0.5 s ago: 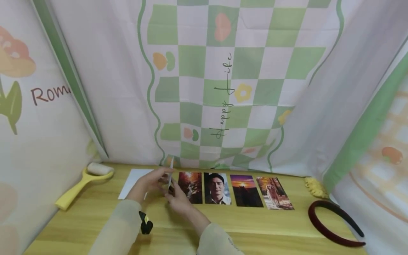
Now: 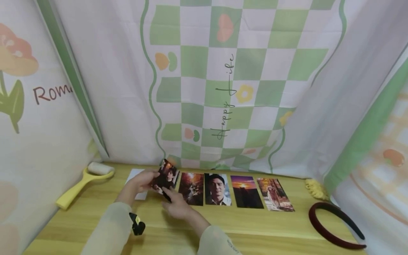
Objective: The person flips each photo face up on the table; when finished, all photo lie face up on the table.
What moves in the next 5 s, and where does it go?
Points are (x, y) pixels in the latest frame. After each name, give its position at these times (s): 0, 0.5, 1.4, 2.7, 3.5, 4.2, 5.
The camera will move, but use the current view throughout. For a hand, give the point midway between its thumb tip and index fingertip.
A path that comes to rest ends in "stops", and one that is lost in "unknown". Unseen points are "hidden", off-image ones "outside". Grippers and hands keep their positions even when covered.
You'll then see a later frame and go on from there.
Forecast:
photo of man in dark jacket: (166, 178) (165, 185) stops
left hand: (171, 174) (168, 183) (172, 185) (151, 177) (150, 183) stops
right hand: (170, 194) (166, 205) (174, 204) (165, 192) (155, 195) (154, 195) (156, 190)

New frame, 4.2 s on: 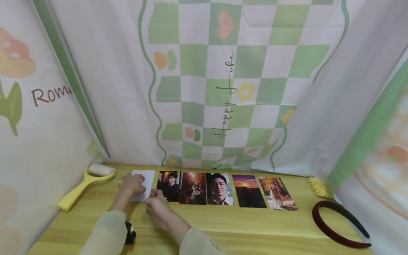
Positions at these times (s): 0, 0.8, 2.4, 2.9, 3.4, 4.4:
left hand: (152, 184) (153, 185) (149, 172) (143, 174) (138, 180) (145, 185)
right hand: (155, 196) (157, 191) (139, 198) (138, 202) (143, 214) (145, 212)

